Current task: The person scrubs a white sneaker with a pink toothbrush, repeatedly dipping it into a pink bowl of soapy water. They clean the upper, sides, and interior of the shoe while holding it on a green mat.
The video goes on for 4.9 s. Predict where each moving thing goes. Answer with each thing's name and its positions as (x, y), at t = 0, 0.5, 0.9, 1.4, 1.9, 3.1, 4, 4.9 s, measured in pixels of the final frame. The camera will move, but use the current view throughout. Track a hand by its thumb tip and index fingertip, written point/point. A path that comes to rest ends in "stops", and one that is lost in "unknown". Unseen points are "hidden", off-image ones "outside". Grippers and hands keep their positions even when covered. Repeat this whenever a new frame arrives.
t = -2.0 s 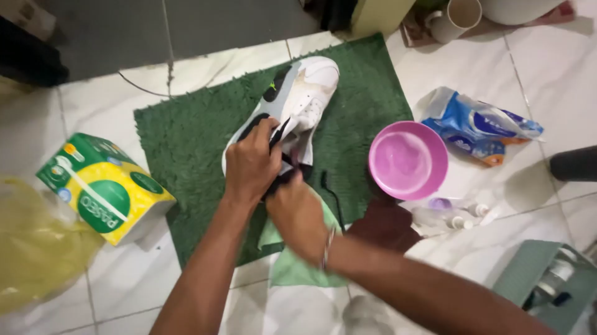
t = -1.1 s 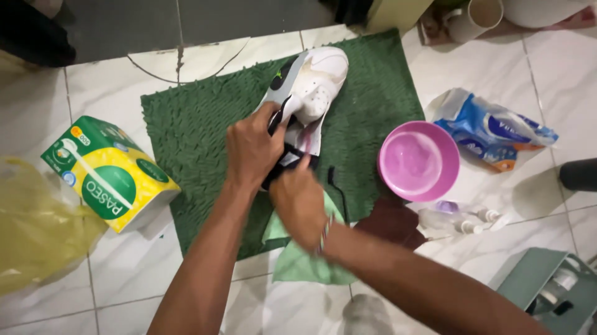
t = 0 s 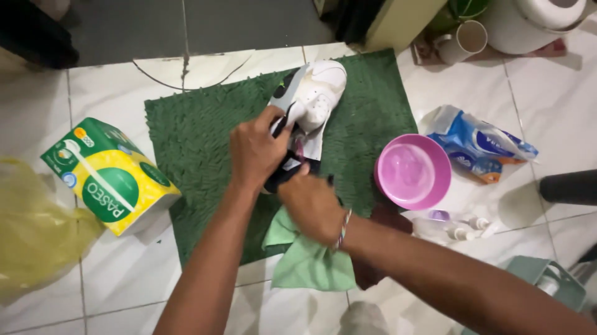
right hand: (300, 189)/(306, 176) (303, 193)/(299, 192) (299, 190)/(302, 192) (297, 187)/(299, 189) (298, 197)/(305, 180) (303, 186)/(307, 190) (301, 174)/(305, 177) (298, 205)/(301, 196)

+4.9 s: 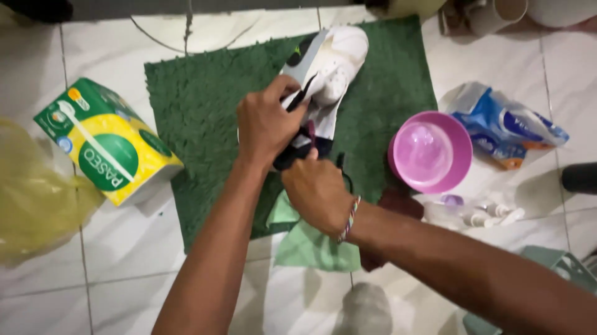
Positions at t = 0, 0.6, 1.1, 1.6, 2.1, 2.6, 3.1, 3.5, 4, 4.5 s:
pink toothbrush: (312, 137) (326, 127) (321, 132) (328, 131) (322, 131) (320, 136) (317, 137) (316, 138) (311, 136) (317, 146)
right hand: (304, 184)/(307, 175) (312, 161)/(315, 161) (305, 160)/(311, 165) (308, 161)/(308, 162) (308, 166)/(312, 170) (307, 168)/(309, 170) (308, 157)/(311, 160) (303, 180)/(307, 174) (307, 184)/(309, 180) (311, 192)/(315, 193)

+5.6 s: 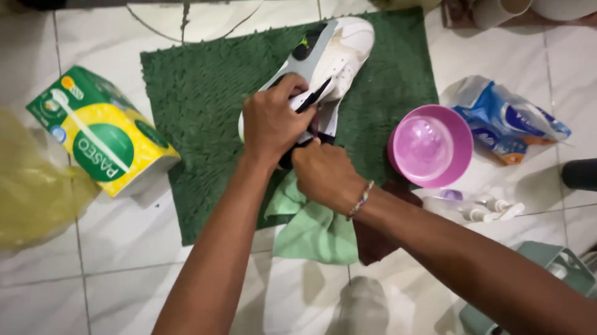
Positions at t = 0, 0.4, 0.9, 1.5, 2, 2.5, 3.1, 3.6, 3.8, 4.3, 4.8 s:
white sneaker: (317, 82) (320, 79) (319, 89) (323, 99) (322, 97) (323, 96) (322, 95) (324, 97) (323, 102) (315, 96) (317, 92)
pink toothbrush: (313, 132) (316, 133) (313, 140) (314, 136) (319, 132) (321, 131) (316, 132) (317, 136) (324, 140) (342, 133) (371, 129)
left hand: (313, 103)/(303, 88) (312, 96)/(302, 81) (304, 86)/(298, 73) (300, 96)/(299, 81) (301, 93)/(300, 77) (306, 94)/(299, 76) (308, 93)/(300, 77) (309, 97)/(300, 81) (308, 103)/(301, 87) (299, 109)/(302, 91) (303, 109)/(303, 90)
right hand: (308, 174)/(312, 168) (310, 174)/(320, 157) (317, 185)/(324, 176) (320, 175)/(325, 179) (319, 167)/(325, 171) (321, 168)/(325, 169) (318, 171)/(322, 172) (314, 176)/(319, 177) (327, 177)/(332, 180) (350, 162)/(354, 152) (392, 170)/(382, 140)

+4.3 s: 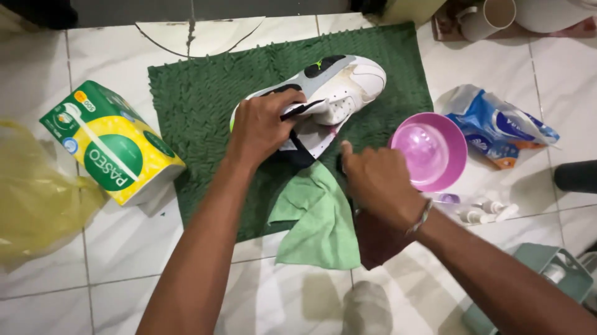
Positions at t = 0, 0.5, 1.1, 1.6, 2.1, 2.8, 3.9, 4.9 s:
white sneaker: (313, 102) (315, 99) (337, 100) (326, 100) (329, 106) stops
pink toothbrush: (340, 138) (367, 132) (438, 153) (347, 145) (346, 153) (336, 154) (345, 153) (345, 124)
left hand: (299, 115)/(302, 99) (303, 115)/(302, 97) (314, 115)/(327, 101) (299, 120)/(316, 110) (302, 125)/(317, 108) (311, 113)/(314, 96) (307, 116)/(310, 98) (314, 111)/(313, 94)
right hand: (349, 165)/(352, 155) (389, 170)/(377, 142) (434, 186)/(433, 166) (366, 178)/(355, 160) (371, 169)/(365, 158) (357, 171)/(352, 171) (374, 159)/(362, 151) (369, 132)/(364, 128)

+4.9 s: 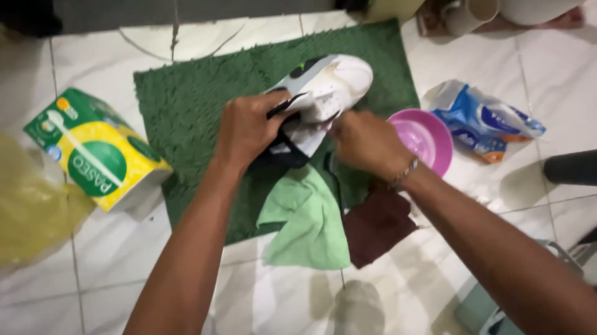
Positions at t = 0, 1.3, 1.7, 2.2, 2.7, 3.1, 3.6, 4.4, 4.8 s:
pink toothbrush: (326, 122) (320, 135) (305, 148) (308, 153) (340, 124) (349, 121) (348, 121) (346, 129) (338, 133)
left hand: (292, 109)/(290, 92) (292, 111)/(286, 95) (294, 106)/(289, 90) (291, 111)/(289, 95) (292, 115)/(294, 98) (291, 122)/(291, 109) (291, 123)/(291, 107) (293, 116)/(289, 99) (293, 113)/(291, 96)
right hand: (350, 130)/(346, 126) (332, 151)/(321, 144) (335, 157)/(324, 149) (337, 161)/(327, 153) (363, 136)/(354, 130) (356, 135)/(355, 132) (363, 132)/(356, 132) (364, 150)/(359, 142) (343, 158)/(335, 149)

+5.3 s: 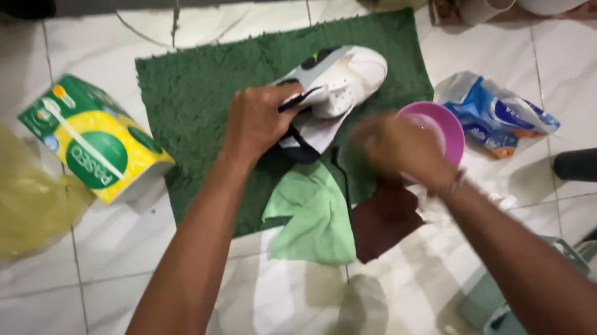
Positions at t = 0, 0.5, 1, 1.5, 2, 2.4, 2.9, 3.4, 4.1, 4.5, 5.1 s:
white sneaker: (317, 97) (317, 95) (315, 99) (316, 98) (316, 99) (317, 96) (317, 94) (319, 94) (318, 96) (324, 90) (319, 84)
pink toothbrush: (337, 130) (325, 134) (330, 129) (361, 108) (359, 111) (323, 146) (327, 147) (321, 144) hidden hidden (435, 139)
left hand: (300, 105)/(301, 87) (306, 100)/(300, 81) (304, 105)/(299, 91) (304, 109)/(302, 92) (301, 111)/(300, 93) (304, 105)/(304, 84) (303, 102)/(302, 84) (306, 100)/(305, 82) (304, 103)/(302, 90) (311, 97)/(306, 78) (296, 89)/(280, 94)
right hand: (358, 152)/(349, 147) (342, 155)/(330, 147) (346, 149)/(336, 143) (364, 135)/(353, 122) (370, 125)/(360, 120) (364, 146)/(350, 138) (372, 151)/(357, 144) (356, 151)/(345, 144) (364, 143)/(353, 138) (362, 149)/(353, 143) (441, 167)/(440, 155)

